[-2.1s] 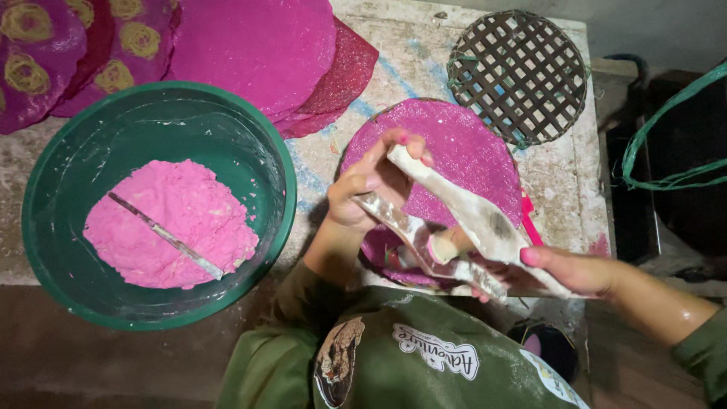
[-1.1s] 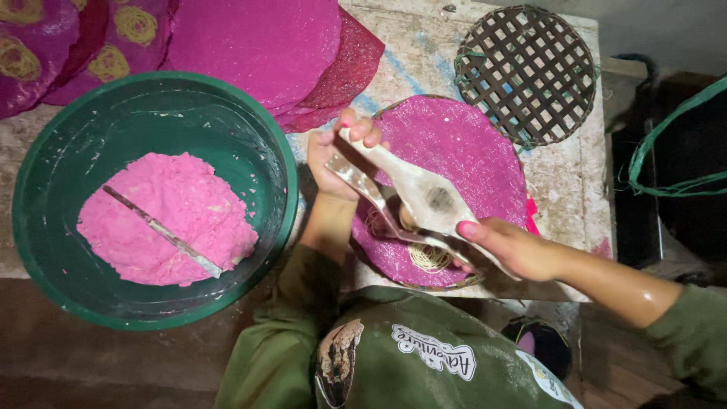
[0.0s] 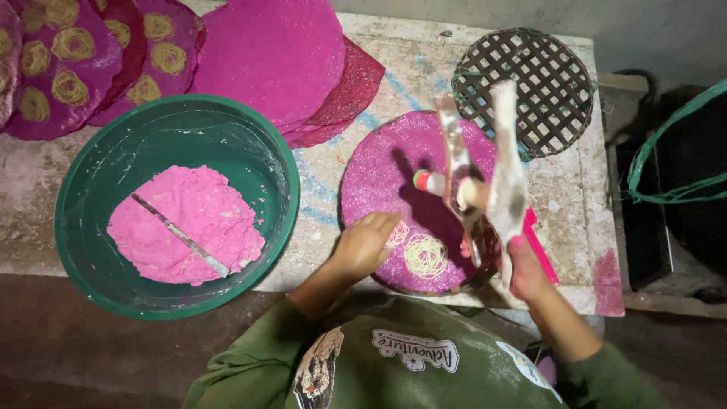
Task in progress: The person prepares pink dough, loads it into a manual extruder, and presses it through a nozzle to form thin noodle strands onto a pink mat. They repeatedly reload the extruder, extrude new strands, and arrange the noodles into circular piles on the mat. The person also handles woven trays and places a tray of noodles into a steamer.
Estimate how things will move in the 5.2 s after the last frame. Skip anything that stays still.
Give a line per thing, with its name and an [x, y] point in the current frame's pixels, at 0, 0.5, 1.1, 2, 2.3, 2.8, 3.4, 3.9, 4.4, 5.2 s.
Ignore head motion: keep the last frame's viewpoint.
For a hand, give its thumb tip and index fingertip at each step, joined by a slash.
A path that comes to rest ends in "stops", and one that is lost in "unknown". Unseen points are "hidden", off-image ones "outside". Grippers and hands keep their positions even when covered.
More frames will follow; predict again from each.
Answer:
wooden noodle press: [483, 195] [554, 219] [554, 293] [593, 238] [579, 244] [568, 284] [590, 285] [628, 293] [582, 262] [481, 243]
round tray with pink mat: [423, 202] [423, 202] [423, 202] [425, 191] [442, 203] stops
pale pink noodle nest: [393, 233] [238, 180] hidden hidden hidden hidden hidden hidden hidden hidden
left hand: [389, 247]/[399, 213] [237, 208]/[236, 180] [352, 274]/[346, 245] [382, 247]/[368, 231] [469, 280]/[435, 254] [529, 345]/[558, 339] [551, 346]/[574, 337] [586, 329]/[596, 317] [544, 295]/[544, 283] [397, 205]/[406, 182]
right hand: [522, 236]/[474, 225] [582, 279]/[523, 236] [580, 371]/[504, 305] [638, 271]/[560, 287] [594, 274]/[558, 304] [558, 295]/[517, 327] [577, 304]/[530, 329] [617, 312]/[562, 327] [592, 282]/[542, 311] [536, 250]/[518, 285]

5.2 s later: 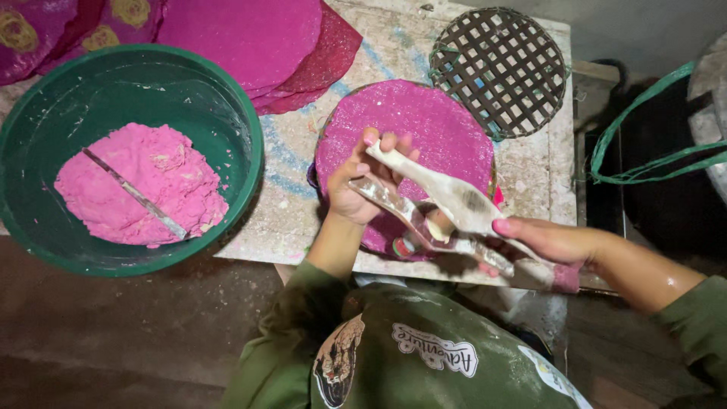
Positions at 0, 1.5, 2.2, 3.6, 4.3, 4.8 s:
wooden noodle press: [443, 212] [418, 186] [419, 157] [363, 206] [362, 199] [353, 202]
left hand: [359, 168]/[370, 146] [305, 113]/[343, 116] [338, 86]/[353, 102] [304, 219]/[324, 217] [344, 247]/[358, 228] [332, 250]/[341, 242]
right hand: [496, 221]/[479, 258] [469, 195]/[459, 220] [459, 174]/[461, 186] [514, 218]/[512, 205] [450, 260]/[432, 255] [429, 267]/[412, 254]

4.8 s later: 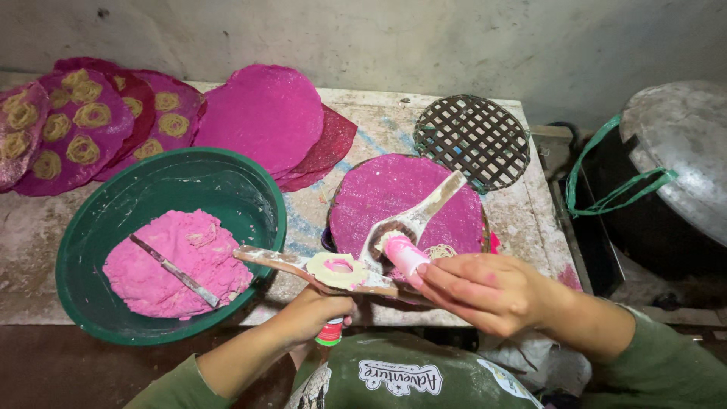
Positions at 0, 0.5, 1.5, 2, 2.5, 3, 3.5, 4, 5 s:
wooden noodle press: [366, 259] [285, 252] [238, 283] [238, 284] [259, 252] [233, 243] [69, 308] [129, 253] [134, 236]
long thin spatula: [175, 270] [175, 270] [175, 270] [175, 270] [175, 270] [175, 270] [170, 263] [196, 242] [218, 230]
pink noodle clump: [397, 262] [397, 262] [392, 255] [389, 264] [363, 229] [206, 267] [54, 334] [125, 278] hidden
left hand: [352, 304]/[359, 297] [292, 295]/[294, 280] [261, 319]/[265, 299] [266, 320]/[270, 301] [281, 263]/[267, 244] [251, 255]/[223, 235] [117, 303]/[78, 310] [160, 240]/[104, 227] [157, 245]/[88, 230]
right hand: [441, 291]/[425, 279] [548, 288]/[552, 262] [399, 266]/[393, 247] [396, 277]/[384, 256] [388, 238]/[370, 222] [274, 269]/[237, 259] [170, 276]/[176, 264] [245, 235]/[225, 227] [245, 218]/[242, 217]

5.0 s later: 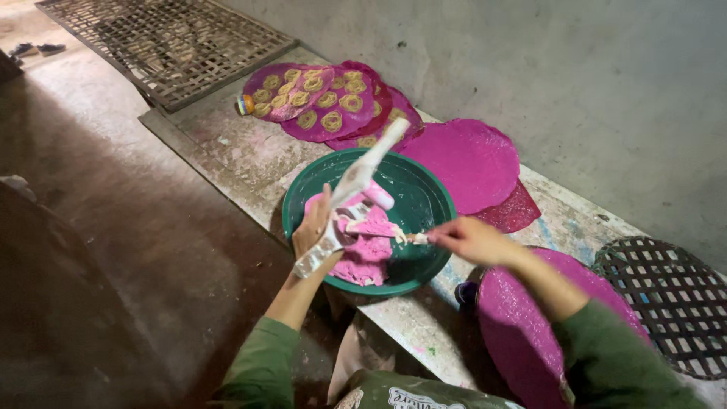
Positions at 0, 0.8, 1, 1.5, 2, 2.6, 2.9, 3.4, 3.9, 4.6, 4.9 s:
wooden noodle press: [346, 204] [360, 215] [366, 216] [365, 217] [349, 197] [368, 228] [365, 220] [275, 167] [493, 315] [589, 359] outside
long thin spatula: [400, 236] [407, 222] [418, 216] [417, 228] [390, 241] [420, 235] [424, 223] [369, 182] [350, 222] stops
left hand: [353, 220]/[327, 184] [365, 240]/[352, 209] [373, 240]/[363, 217] [368, 231]/[359, 198] [356, 219]/[339, 191] [372, 237]/[366, 203] [367, 232]/[356, 195] [304, 199]/[302, 195] [458, 352]/[471, 320] [561, 382]/[576, 357] [560, 299]/[633, 288]
right hand: [426, 240]/[419, 238] [425, 224]/[421, 220] [408, 230]/[404, 226] [404, 238]/[398, 230] [398, 252]/[390, 231] [407, 245]/[412, 246] [413, 240]/[415, 242] [410, 193]/[399, 159] [584, 285]/[578, 246] outside/[621, 388] outside

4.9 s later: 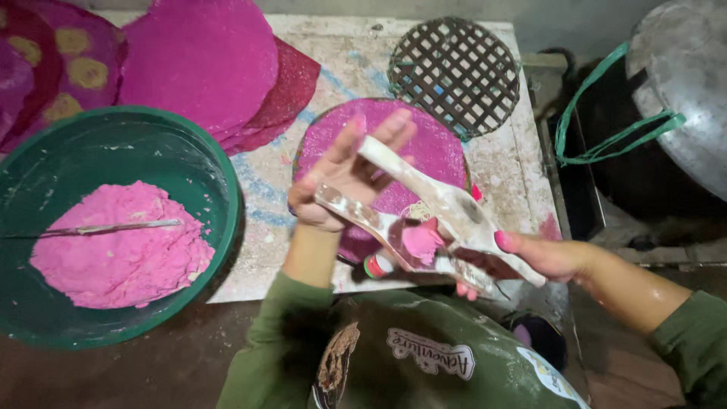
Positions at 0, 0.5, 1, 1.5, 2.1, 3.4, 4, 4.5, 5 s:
wooden noodle press: [437, 225] [416, 204] [407, 192] [407, 185] [420, 170] [371, 189] [377, 188] [369, 180] [395, 174]
left hand: [306, 185]/[367, 116] [323, 157]/[333, 148] [318, 142]/[330, 142] [317, 132]/[332, 129] [349, 208]/[349, 189] [278, 143]/[300, 141] [287, 144]/[308, 141] [319, 156]/[346, 169] [300, 184]/[311, 166]
right hand: [507, 233]/[451, 253] [468, 214]/[455, 244] [453, 208]/[456, 240] [451, 199]/[448, 214] [458, 191]/[442, 189] [411, 202]/[415, 235] [414, 197]/[425, 227] [406, 193]/[401, 191] [427, 187]/[425, 212]

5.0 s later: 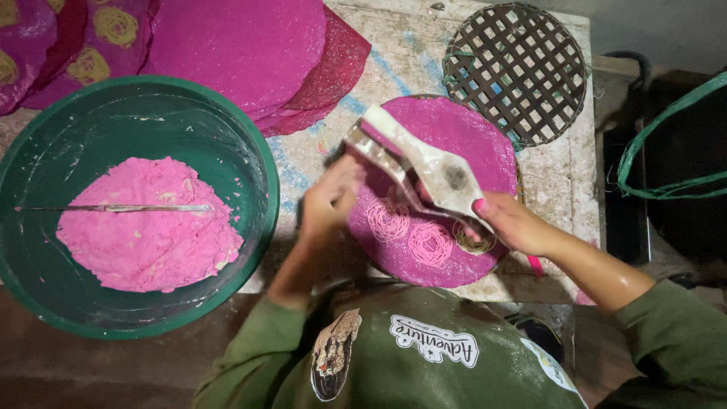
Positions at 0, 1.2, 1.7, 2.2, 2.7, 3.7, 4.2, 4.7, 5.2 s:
wooden noodle press: [437, 182] [405, 127] [398, 120] [441, 171] [457, 168] [478, 130] [446, 292] [328, 259] [295, 182]
left hand: [339, 184]/[350, 163] [296, 62]/[324, 86] [339, 114]/[364, 120] [356, 91]/[387, 102] [372, 94]/[392, 119] [420, 123]/[416, 120] [426, 290]/[449, 258] [255, 262]/[278, 222] [292, 240]/[296, 241]
right hand: [473, 203]/[463, 225] [439, 140]/[450, 164] [433, 139]/[441, 150] [488, 175]/[481, 211] [492, 180]/[492, 195] [508, 162]/[511, 172] [530, 319]/[534, 255] [483, 283]/[489, 259] [347, 229]/[320, 173]

